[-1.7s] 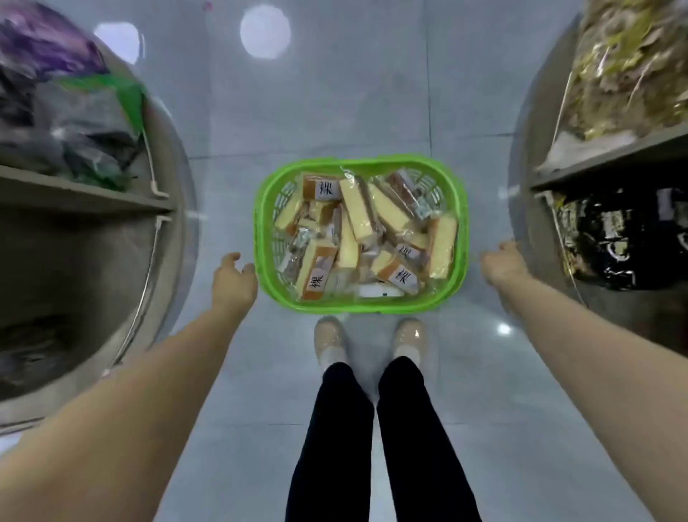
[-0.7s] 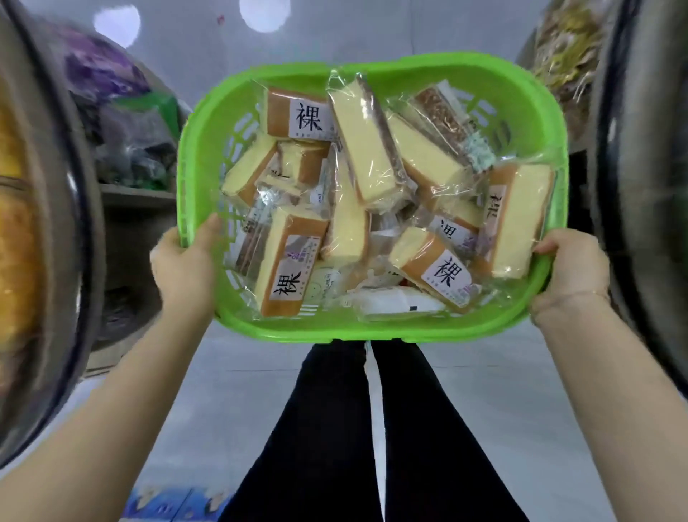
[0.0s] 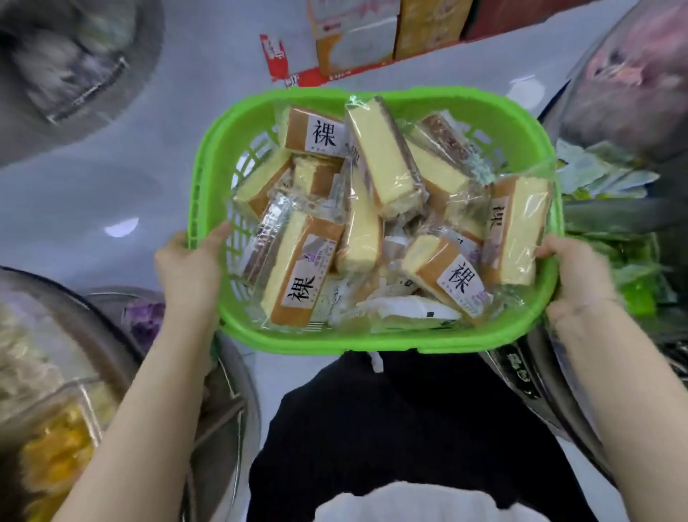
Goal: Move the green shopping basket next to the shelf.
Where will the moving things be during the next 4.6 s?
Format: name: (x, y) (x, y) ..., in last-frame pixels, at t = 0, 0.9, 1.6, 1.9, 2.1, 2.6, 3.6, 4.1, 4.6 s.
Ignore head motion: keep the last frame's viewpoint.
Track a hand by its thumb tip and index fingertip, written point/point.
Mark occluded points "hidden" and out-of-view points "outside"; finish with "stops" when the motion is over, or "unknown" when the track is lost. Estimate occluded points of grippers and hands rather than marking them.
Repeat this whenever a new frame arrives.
green shopping basket: (375, 221) outside outside outside outside outside outside outside outside
left hand: (229, 219)/(226, 232) outside outside outside outside outside outside outside outside
right hand: (531, 254)/(529, 245) outside outside outside outside outside outside outside outside

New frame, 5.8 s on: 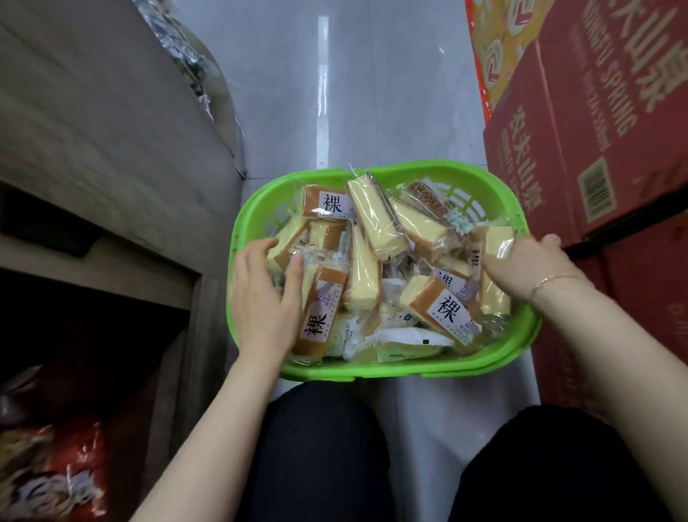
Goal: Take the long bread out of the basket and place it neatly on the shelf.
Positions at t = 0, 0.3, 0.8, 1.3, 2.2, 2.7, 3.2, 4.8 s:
wrapped long bread: (319, 310) (323, 292) (329, 249) (364, 306) (357, 287) (291, 304) hidden hidden
wrapped long bread: (442, 310) (442, 310) (420, 312) (430, 293) (453, 313) (487, 271) hidden hidden
wrapped long bread: (493, 269) (480, 266) (471, 284) (457, 294) (430, 312) (443, 293) hidden hidden
wrapped long bread: (362, 269) (362, 269) hidden hidden (383, 276) (335, 259) hidden hidden
left hand: (296, 254)/(270, 237) (354, 288)/(295, 246) (310, 207)/(315, 217) (378, 263)/(378, 276) (347, 246)/(371, 263) (263, 243)/(305, 246) unknown
right hand: (484, 252)/(516, 239) (460, 271)/(506, 239) (430, 342)/(429, 296) (420, 327)/(432, 275) (443, 337)/(423, 312) (468, 276)/(449, 275) unknown

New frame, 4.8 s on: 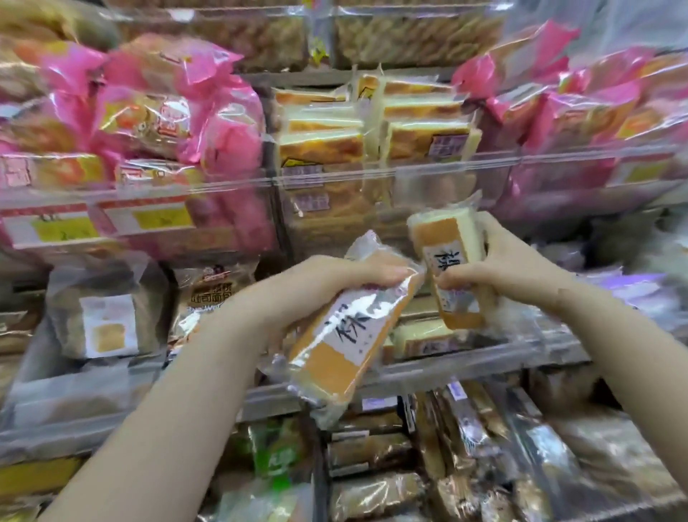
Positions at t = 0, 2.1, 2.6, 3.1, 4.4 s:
wrapped long bread: (349, 328) hidden (361, 364) stops
wrapped long bread: (454, 265) (441, 353) (448, 351) stops
right hand: (436, 277)/(448, 229) (454, 346)/(427, 333) (386, 371)/(369, 346) (415, 349)/(394, 316) (426, 291)/(417, 261)

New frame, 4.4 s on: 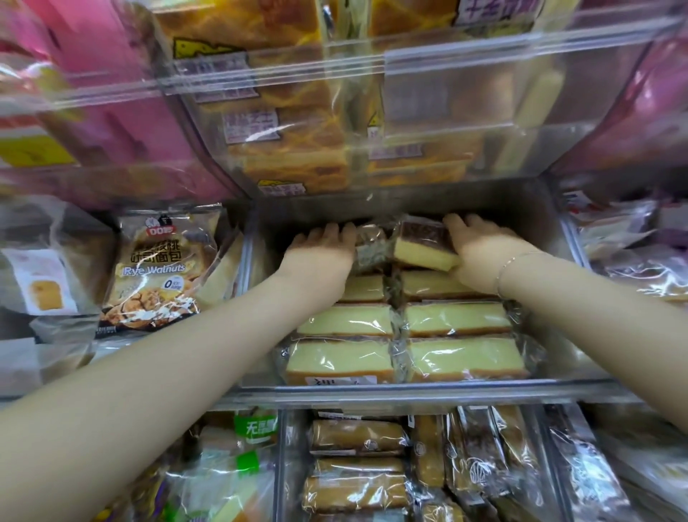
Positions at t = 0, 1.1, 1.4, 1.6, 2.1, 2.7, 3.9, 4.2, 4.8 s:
wrapped long bread: (349, 248) (340, 346) (340, 346) (340, 346) (340, 346) (340, 346) (389, 289) (362, 285) (346, 272)
wrapped long bread: (435, 244) (378, 267) (348, 258) (340, 253) (340, 243) (341, 245) (339, 233) stops
left hand: (340, 271)/(344, 220) (364, 290)/(331, 248) (320, 245)/(308, 206) (340, 248)/(347, 209) (312, 231)/(324, 200) (298, 235)/(328, 206) (362, 300)/(368, 256) (335, 296)/(348, 245) (331, 278)/(347, 222)
right hand: (452, 264)/(448, 219) (422, 246)/(417, 250) (382, 251)/(386, 249) (369, 250)/(371, 240) (437, 257)/(410, 241) (354, 243)/(381, 251) (411, 241)/(417, 277) (401, 300)/(400, 265) (420, 232)/(413, 217)

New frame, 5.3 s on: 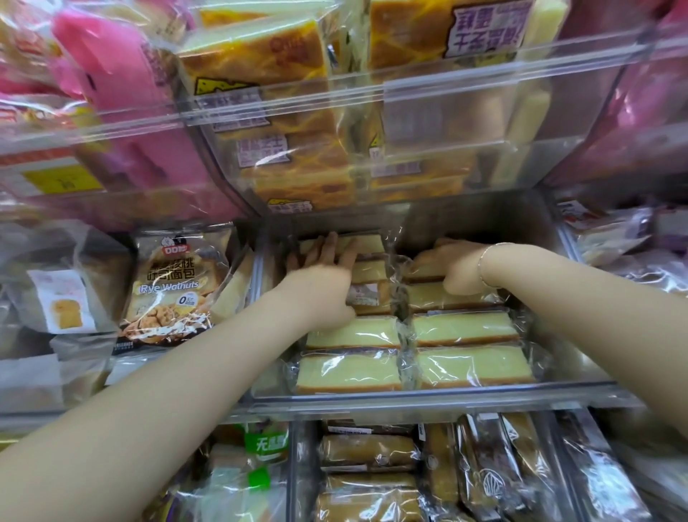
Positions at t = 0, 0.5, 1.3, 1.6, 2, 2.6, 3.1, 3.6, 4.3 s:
left hand: (349, 302)/(358, 233) (388, 289)/(387, 238) outside outside outside outside outside outside outside
right hand: (448, 276)/(404, 263) (415, 305)/(422, 294) unknown

